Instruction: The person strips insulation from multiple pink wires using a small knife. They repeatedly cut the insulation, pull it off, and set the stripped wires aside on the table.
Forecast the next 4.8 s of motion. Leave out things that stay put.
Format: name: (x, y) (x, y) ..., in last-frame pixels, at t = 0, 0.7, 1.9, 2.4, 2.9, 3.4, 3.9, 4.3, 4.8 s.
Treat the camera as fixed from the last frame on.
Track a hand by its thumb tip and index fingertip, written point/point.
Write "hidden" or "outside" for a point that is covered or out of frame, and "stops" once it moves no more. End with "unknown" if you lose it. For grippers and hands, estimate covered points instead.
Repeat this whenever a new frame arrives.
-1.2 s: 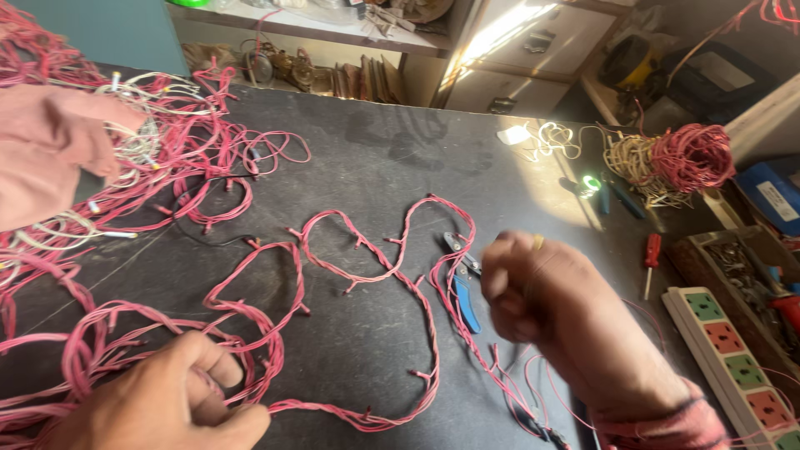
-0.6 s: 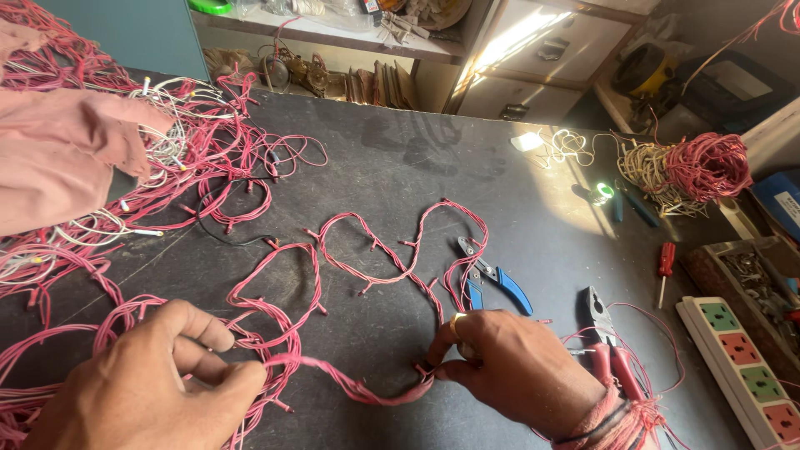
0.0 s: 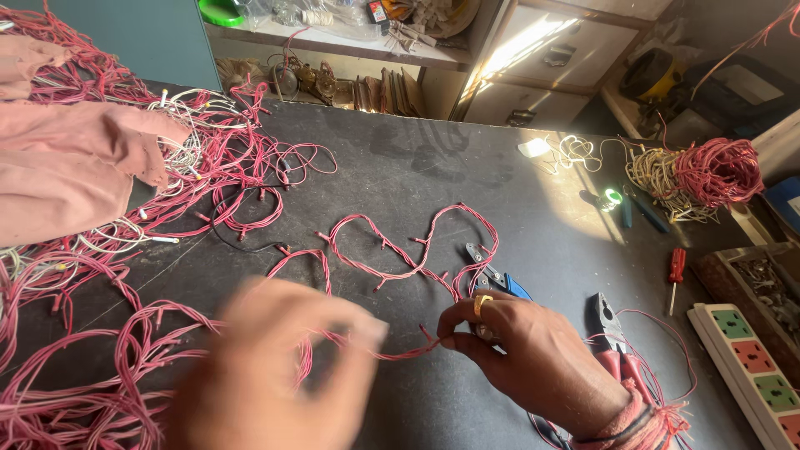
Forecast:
twisted pink wire string: (448, 290) (439, 299) (440, 300) (434, 294) (440, 310) (438, 320) (432, 312) (434, 322) (433, 319)
small knife with dark tip: (485, 333) (509, 317) (523, 308) (489, 328) (485, 342) (469, 356) (483, 345) (495, 335) (440, 347)
left hand: (372, 329)/(358, 321) (383, 374)/(392, 337) (382, 368)/(391, 335) (396, 357)/(395, 330) (384, 351)/(398, 307) (387, 382)/(398, 359) (380, 382)/(388, 371) (377, 391)/(386, 380) (377, 395)/(387, 382)
right hand: (448, 342)/(440, 331) (463, 336)/(475, 343) (461, 302)/(478, 315) (428, 344)/(420, 325) (434, 353)/(419, 348) (426, 377)/(412, 372) (415, 381)/(422, 359) (573, 253)/(538, 278) (520, 283)/(496, 309)

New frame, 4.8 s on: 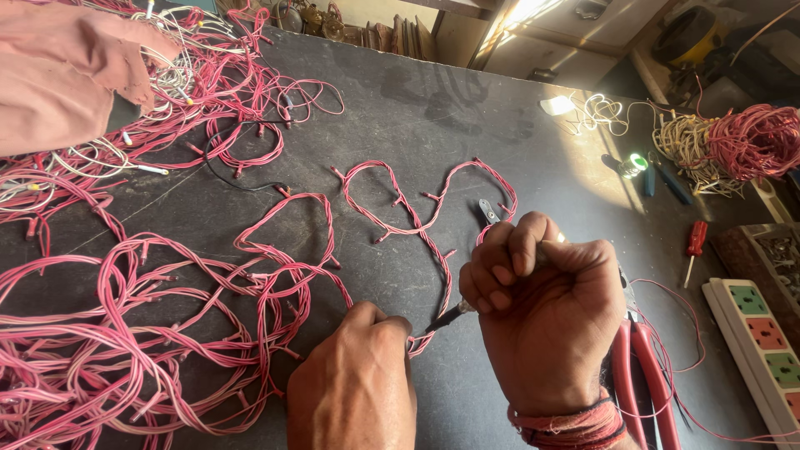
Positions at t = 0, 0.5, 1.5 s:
left hand: (384, 356)/(395, 343) (379, 363)/(394, 348) (399, 366)/(403, 340)

